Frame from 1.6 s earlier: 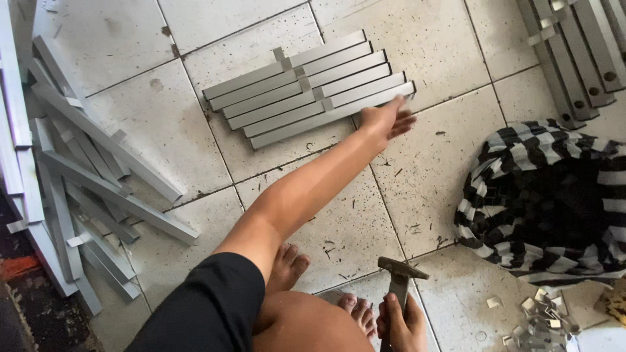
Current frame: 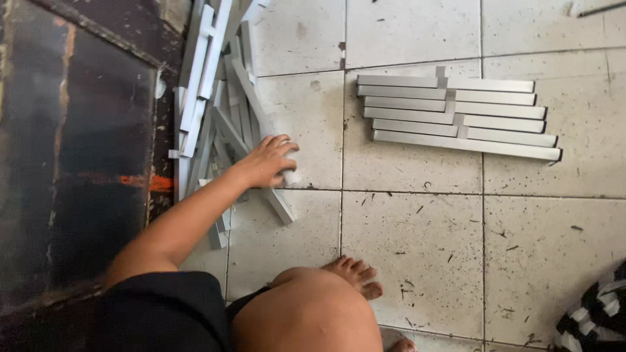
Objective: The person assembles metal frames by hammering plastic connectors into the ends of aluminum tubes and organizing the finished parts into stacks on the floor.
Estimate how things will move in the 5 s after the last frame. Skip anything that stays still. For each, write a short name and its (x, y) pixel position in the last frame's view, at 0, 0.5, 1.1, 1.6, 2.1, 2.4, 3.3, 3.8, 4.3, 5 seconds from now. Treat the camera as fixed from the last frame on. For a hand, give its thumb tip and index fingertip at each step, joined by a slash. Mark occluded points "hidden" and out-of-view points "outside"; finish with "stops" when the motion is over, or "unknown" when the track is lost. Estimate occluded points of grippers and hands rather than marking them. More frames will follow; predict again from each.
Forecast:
square aluminum tube with tab: (262, 119) (448, 230) (625, 346) outside outside outside (625, 346) outside (434, 210) (446, 214)
black plastic end cap: hidden hidden outside outside outside outside outside outside (375, 153) (375, 168)
left hand: (280, 178)/(292, 168) (478, 252)/(503, 223) outside outside outside outside outside outside (416, 191)/(409, 188) (484, 259)/(493, 243)

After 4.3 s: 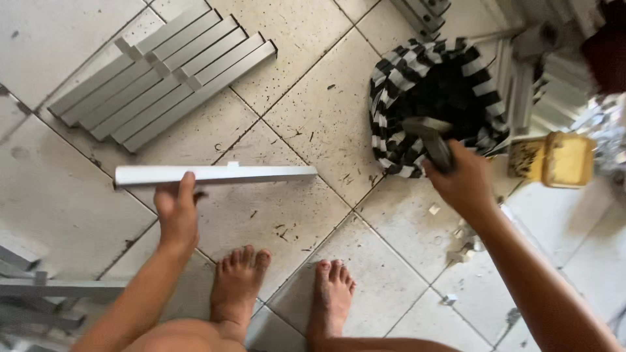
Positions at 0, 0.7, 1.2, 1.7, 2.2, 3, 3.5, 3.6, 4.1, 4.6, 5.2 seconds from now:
metal hammer: (434, 145) (423, 127) (484, 181) (444, 237) (438, 223) (473, 244) (464, 242) (520, 258) (476, 228) (458, 220) (363, 221)
square aluminum tube with tab: (217, 175) (232, 170) (301, 186) (303, 198) (290, 202) (273, 191) (274, 193) (280, 190) (281, 190) (282, 187) (200, 176)
black plastic end cap: (115, 178) (147, 184) (246, 190) (251, 190) (244, 189) (235, 183) (238, 179) (241, 177) (243, 175) (245, 179) (292, 188)
black plastic end cap: hidden hidden (382, 179) (380, 203) (372, 220) (338, 204) (340, 219) (345, 216) (348, 213) (345, 202) (93, 162)
left hand: (194, 172)/(191, 173) (301, 166)/(297, 149) (352, 195)/(356, 169) (345, 216)/(353, 192) (356, 247)/(365, 215) (329, 218)/(328, 207) (335, 245)/(329, 211) (334, 227)/(332, 206) (334, 212)/(328, 213) (333, 206)/(329, 196) (160, 151)/(161, 164)
right hand: (423, 164)/(439, 164) (405, 148)/(414, 139) (385, 198)/(421, 201) (382, 223)/(395, 197) (375, 240)/(389, 206) (431, 262)/(437, 260) (449, 276)/(444, 246) (445, 270)/(435, 256) (444, 261)/(458, 269) (460, 254)/(474, 251) (357, 221)/(357, 225)

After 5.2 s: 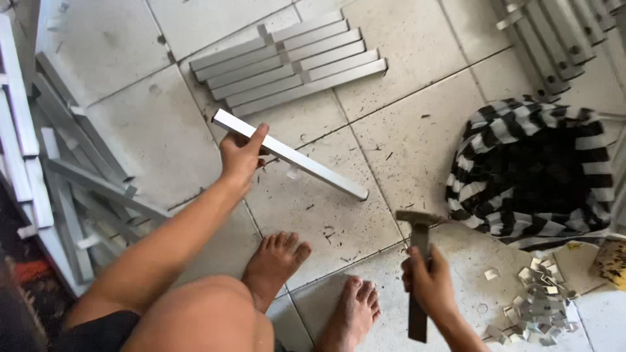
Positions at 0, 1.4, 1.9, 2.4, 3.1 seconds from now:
metal hammer: (420, 254) (399, 255) (463, 218) (525, 181) (517, 196)
square aluminum tube with tab: (291, 155) (321, 98) stops
square aluminum tube with tab: (110, 192) (110, 192) (110, 192) (108, 146) outside
black plastic end cap: (367, 196) (395, 72) (389, 71) hidden hidden
black plastic end cap: (215, 115) (247, 124) (249, 122) hidden hidden
left hand: (269, 123)/(264, 134) (273, 102)/(289, 115) (114, 162)/(82, 165) (296, 258)/(301, 250) (418, 267)/(423, 258)
right hand: (414, 252)/(411, 256) (390, 266)/(395, 273) unknown

